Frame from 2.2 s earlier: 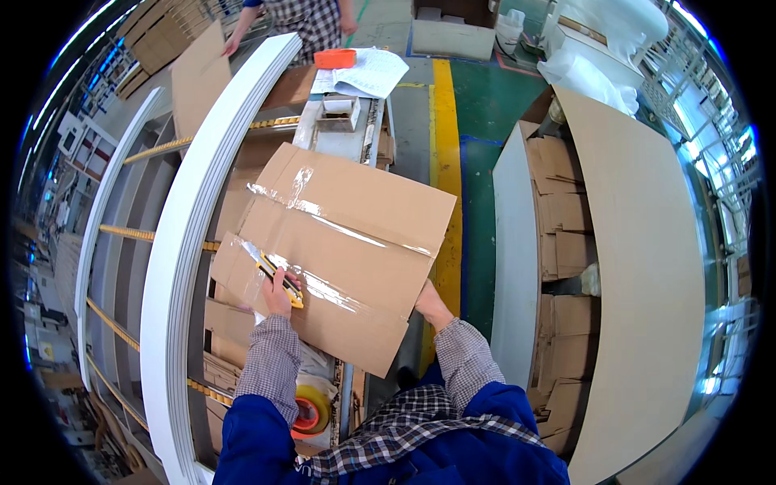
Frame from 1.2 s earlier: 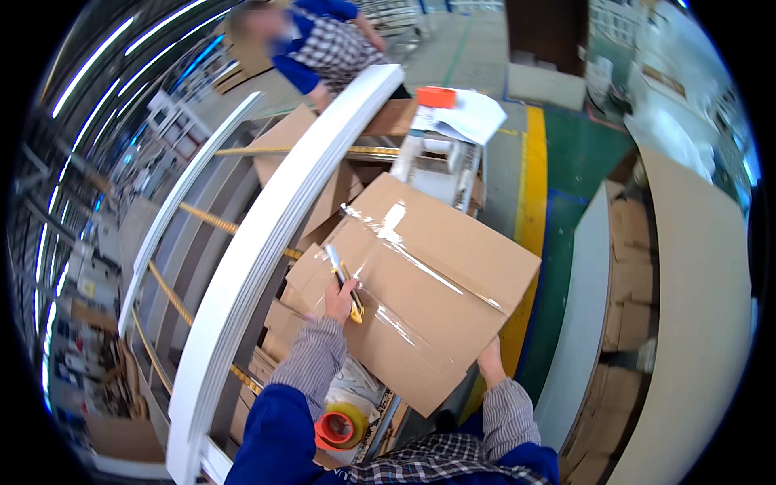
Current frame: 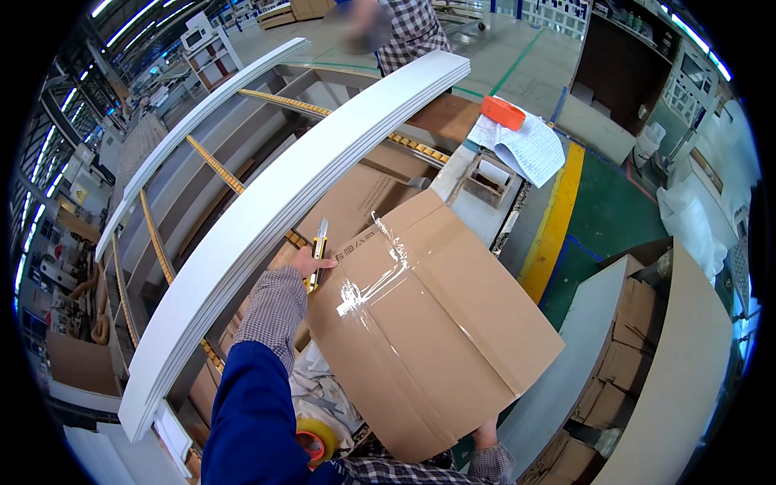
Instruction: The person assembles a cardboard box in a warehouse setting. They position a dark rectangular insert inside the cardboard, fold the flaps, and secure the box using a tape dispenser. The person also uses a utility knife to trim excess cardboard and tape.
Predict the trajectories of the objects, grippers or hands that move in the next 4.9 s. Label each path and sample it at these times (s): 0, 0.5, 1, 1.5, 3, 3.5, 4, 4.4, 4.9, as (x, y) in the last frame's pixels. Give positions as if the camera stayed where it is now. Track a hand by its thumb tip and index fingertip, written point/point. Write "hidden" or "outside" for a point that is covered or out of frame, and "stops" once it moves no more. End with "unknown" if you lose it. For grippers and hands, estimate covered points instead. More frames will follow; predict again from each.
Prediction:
flattened taped cardboard box: (427, 318) (430, 317) (436, 324) (437, 331) (417, 316) (383, 272) (418, 307) (429, 323) (423, 332)
yellow and black utility knife: (318, 256) (358, 225) (354, 230) (351, 233) (435, 469) (427, 463) (429, 454) (421, 477) (419, 472)
left hand: (334, 264)/(321, 261) (370, 229)/(363, 231) (368, 233)/(359, 233) (367, 239)/(362, 240) (381, 333)/(384, 302) (359, 306)/(355, 277) (380, 333)/(385, 303) (389, 334)/(394, 306) (403, 344)/(401, 313)
right hand: (474, 398)/(477, 387) (485, 390)/(491, 379) (477, 402)/(490, 388) (479, 410)/(488, 395) outside/(440, 465) outside/(429, 461) (436, 474)/(425, 462) (438, 479)/(418, 471) outside/(420, 472)

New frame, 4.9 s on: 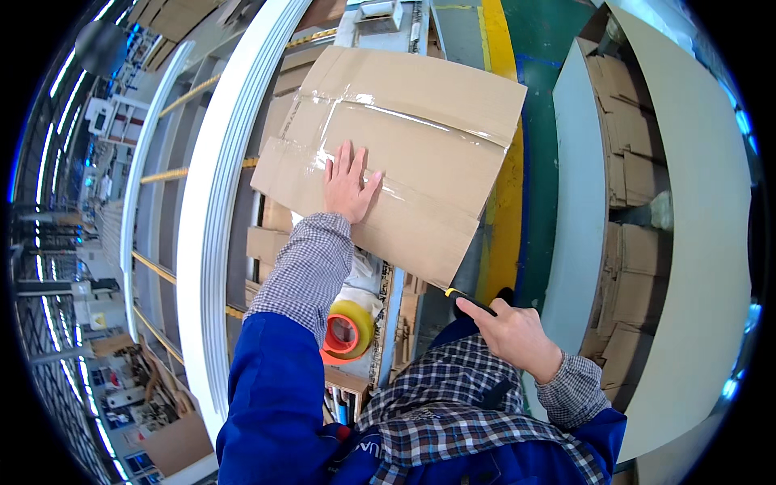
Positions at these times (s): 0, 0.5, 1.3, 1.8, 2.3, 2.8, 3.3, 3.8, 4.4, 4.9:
flattened taped cardboard box: (390, 155) (385, 156) (387, 147) (385, 158) (387, 160) (388, 158) (386, 159) (388, 149) (390, 146) (385, 134)
yellow and black utility knife: (467, 299) (462, 295) (553, 157) (541, 132) (528, 123) (531, 128) (578, 128) (549, 96) (559, 98) (427, 161)
left hand: (378, 175)/(360, 149) (383, 173)/(364, 147) (365, 162)/(336, 150) (355, 172)/(325, 161) (355, 176)/(326, 165) (357, 175)/(327, 163) (357, 182)/(328, 169) (362, 173)/(332, 160) (362, 168)/(332, 156) (431, 259)/(392, 248)
right hand: (488, 324)/(466, 298) (477, 318)/(454, 294) (569, 180)/(570, 151) (569, 144)/(555, 122) (556, 131)/(541, 106) (555, 137)/(539, 110) (594, 133)/(582, 110) (564, 90)/(547, 80) (576, 95)/(559, 83) (468, 159)/(447, 139)

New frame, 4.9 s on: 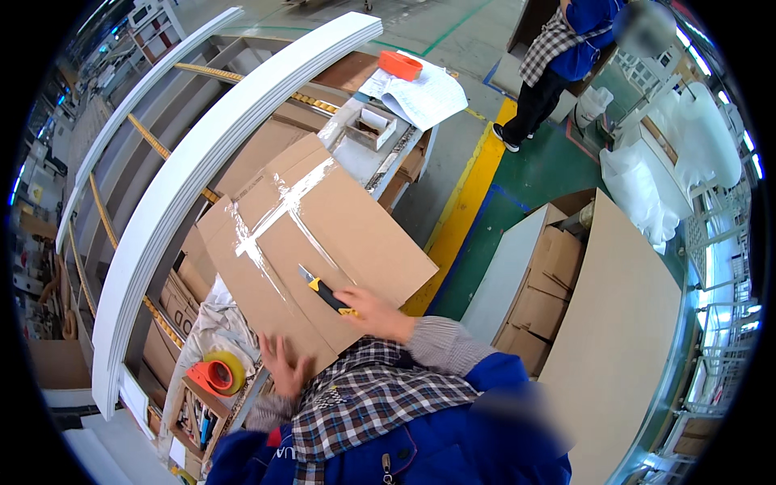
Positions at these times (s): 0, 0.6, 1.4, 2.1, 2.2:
flattened taped cardboard box: (310, 249) (309, 258) (306, 263) stops
left hand: (303, 357)/(277, 339) (303, 384)/(288, 373) (296, 379)/(282, 375) (297, 380)/(284, 368) (293, 380)/(278, 366)
right hand: (352, 312)/(344, 291) (433, 269)/(433, 262) (438, 280)/(434, 271) (437, 274)/(422, 245) (438, 272)/(420, 245)

